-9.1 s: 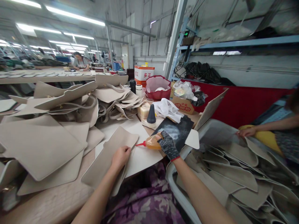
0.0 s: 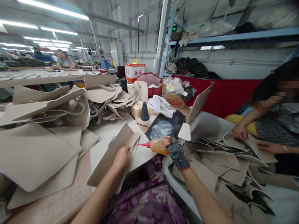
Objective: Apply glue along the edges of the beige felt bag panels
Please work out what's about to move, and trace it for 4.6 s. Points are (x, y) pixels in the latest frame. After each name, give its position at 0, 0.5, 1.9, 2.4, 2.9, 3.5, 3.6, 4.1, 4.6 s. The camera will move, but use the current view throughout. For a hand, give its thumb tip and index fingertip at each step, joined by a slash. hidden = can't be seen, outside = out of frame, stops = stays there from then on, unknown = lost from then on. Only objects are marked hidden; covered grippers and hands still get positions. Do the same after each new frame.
amber glue bottle with red nozzle: (159, 146) (154, 142) (155, 148) (153, 158) (151, 170) (166, 145) (162, 142) (148, 133) (146, 140)
beige felt bag panel: (114, 157) (114, 157) (113, 157) (114, 156) (114, 156) (115, 156) (115, 155) (115, 158) (108, 157)
left hand: (129, 150)/(132, 151) (129, 151)/(133, 152) (130, 151)/(134, 152) (130, 151)/(133, 151) (130, 151)/(133, 152) (132, 154)/(135, 156) (132, 157)/(135, 159) (116, 158)/(119, 147) (101, 158)/(99, 162)
right hand: (164, 140)/(163, 139) (158, 135)/(157, 135) (158, 140)/(158, 140) (157, 149)/(156, 150) (154, 158)/(154, 159) (168, 142)/(160, 147) (164, 141)/(155, 145) (145, 137)/(145, 135) (138, 149)/(140, 144)

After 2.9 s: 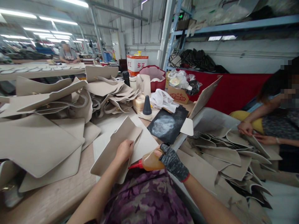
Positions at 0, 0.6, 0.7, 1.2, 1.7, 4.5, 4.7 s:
amber glue bottle with red nozzle: (153, 162) (168, 138) (164, 135) (150, 127) (148, 133) stops
beige felt bag panel: (117, 148) (117, 148) (117, 148) (118, 150) (110, 149) (127, 86) (127, 86)
left hand: (132, 144)/(135, 145) (134, 146)/(136, 149) (134, 149)/(137, 151) (118, 149)/(121, 139) (103, 149)/(101, 153) unknown
right hand: (156, 150)/(156, 152) (170, 136)/(162, 140) (166, 135)/(157, 138) (147, 131)/(147, 128) (140, 142)/(141, 137) unknown

